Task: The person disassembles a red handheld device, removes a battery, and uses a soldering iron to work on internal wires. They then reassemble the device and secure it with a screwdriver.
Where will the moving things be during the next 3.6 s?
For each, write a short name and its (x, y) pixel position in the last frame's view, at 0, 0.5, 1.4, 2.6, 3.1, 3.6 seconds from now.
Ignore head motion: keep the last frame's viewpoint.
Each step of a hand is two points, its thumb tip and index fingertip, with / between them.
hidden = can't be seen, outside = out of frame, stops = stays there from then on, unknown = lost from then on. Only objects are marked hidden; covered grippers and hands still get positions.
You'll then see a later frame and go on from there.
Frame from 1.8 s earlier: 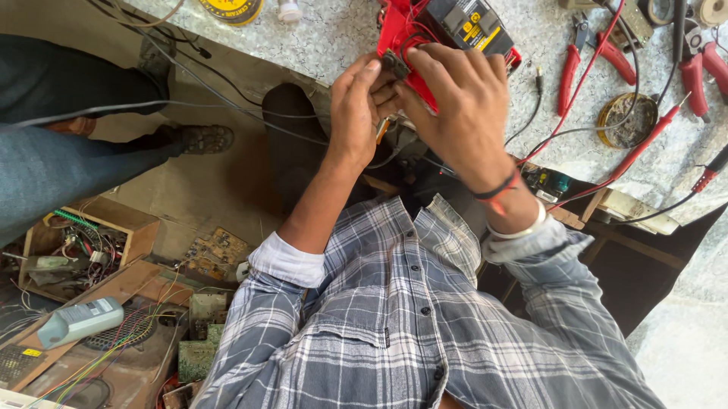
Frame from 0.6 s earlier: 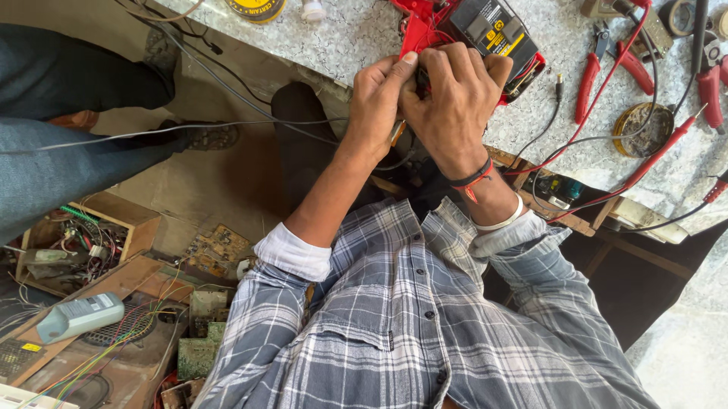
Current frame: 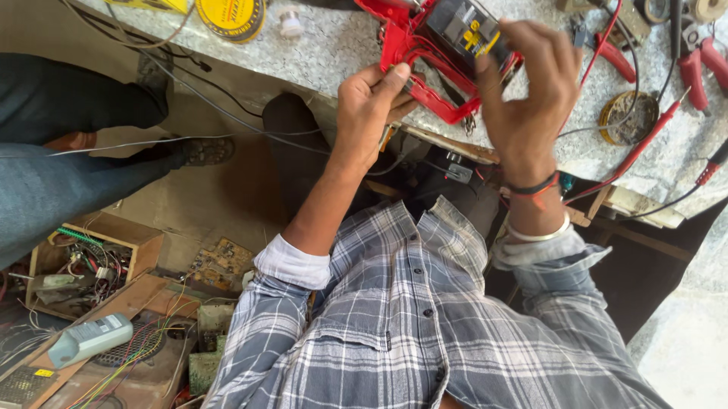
red torch body with battery: (444, 51) (448, 56) (436, 60) (450, 39) (450, 78) (451, 88)
red plastic casing cover: hidden hidden hidden hidden (464, 11) (454, 24)
left hand: (399, 68)/(412, 73) (402, 70)/(411, 74) (395, 75)/(402, 74) (399, 60)/(416, 64) (411, 70)/(430, 59) (411, 71)/(429, 60)
right hand: (489, 66)/(500, 35) (546, 60)/(563, 39) (476, 104)/(507, 60) unknown

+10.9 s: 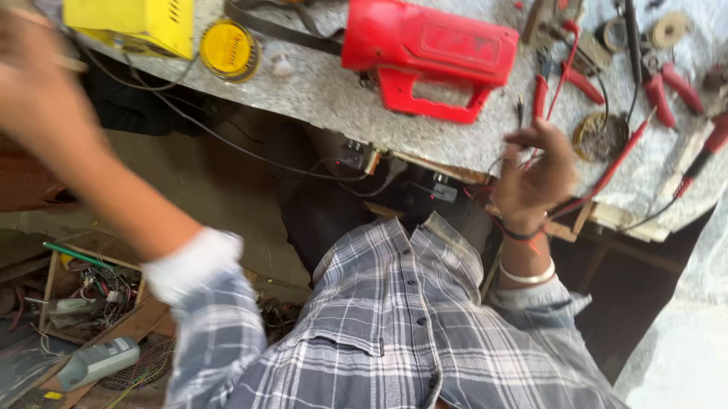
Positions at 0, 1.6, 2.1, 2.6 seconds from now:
red torch body with battery: (430, 75) hidden hidden (450, 82)
red plastic casing cover: (432, 48) hidden hidden (455, 67)
translucent tester screwdriver: hidden (475, 118) (486, 119) (498, 122)
right hand: (512, 138)/(539, 118) (470, 124)/(460, 113) (479, 121)/(479, 105) (482, 121)/(486, 106)

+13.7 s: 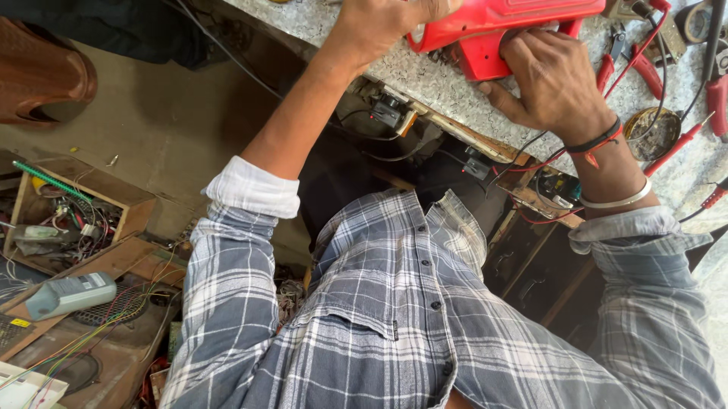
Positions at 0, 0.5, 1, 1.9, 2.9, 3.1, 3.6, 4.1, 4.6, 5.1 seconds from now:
red torch body with battery: (500, 32) (502, 34) (502, 26) (522, 23) (506, 39) (497, 43) (493, 53) (477, 49) (480, 43) (494, 47)
red plastic casing cover: (506, 14) (507, 11) (507, 11) outside (512, 9) (504, 17) (499, 26) (484, 26) (489, 20) (499, 19)
translucent tester screwdriver: hidden hidden hidden hidden (576, 70) (576, 70) (576, 70) (576, 70) (610, 64) (600, 64)
right hand: (482, 86)/(519, 66) (466, 99)/(514, 69) (482, 82)/(511, 64) (552, 27)/outside (602, 6)/outside (521, 72)/(616, 7) (551, 69)/(614, 18) (575, 90)/(624, 30) (594, 59)/(621, 27) unknown

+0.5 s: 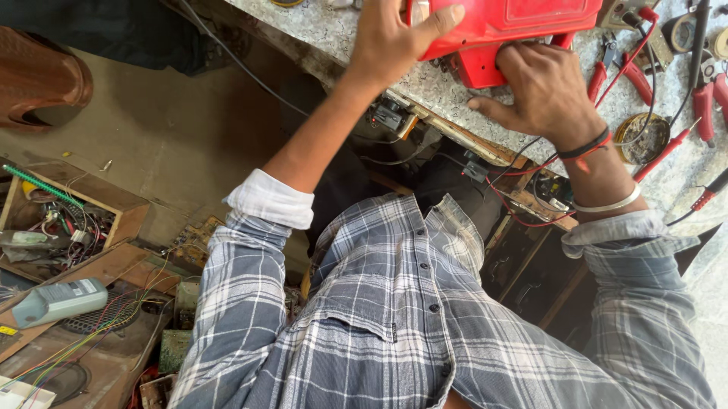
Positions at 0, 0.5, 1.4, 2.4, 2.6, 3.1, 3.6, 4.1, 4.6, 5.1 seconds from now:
red torch body with battery: (500, 41) (501, 34) (521, 31) (506, 45) (497, 49) (493, 59) (477, 55) (481, 49) (495, 52) (507, 3)
red plastic casing cover: (506, 19) (506, 19) (524, 4) (511, 17) (504, 25) (498, 33) (485, 32) (489, 27) (500, 25) (503, 31)
translucent tester screwdriver: hidden hidden hidden (573, 75) (573, 75) (573, 75) (573, 75) (605, 70) (596, 69) (596, 69)
left hand: (456, 9)/(421, 20) outside/(428, 11) outside outside outside (401, 5)/(406, 15) (401, 0)/outside outside outside (410, 3)/outside
right hand: (466, 104)/(512, 75) (481, 87)/(509, 70) (551, 33)/outside (596, 14)/outside (519, 78)/(609, 16) (547, 75)/(607, 27) (570, 95)/(617, 38) (588, 66)/(614, 35) unknown

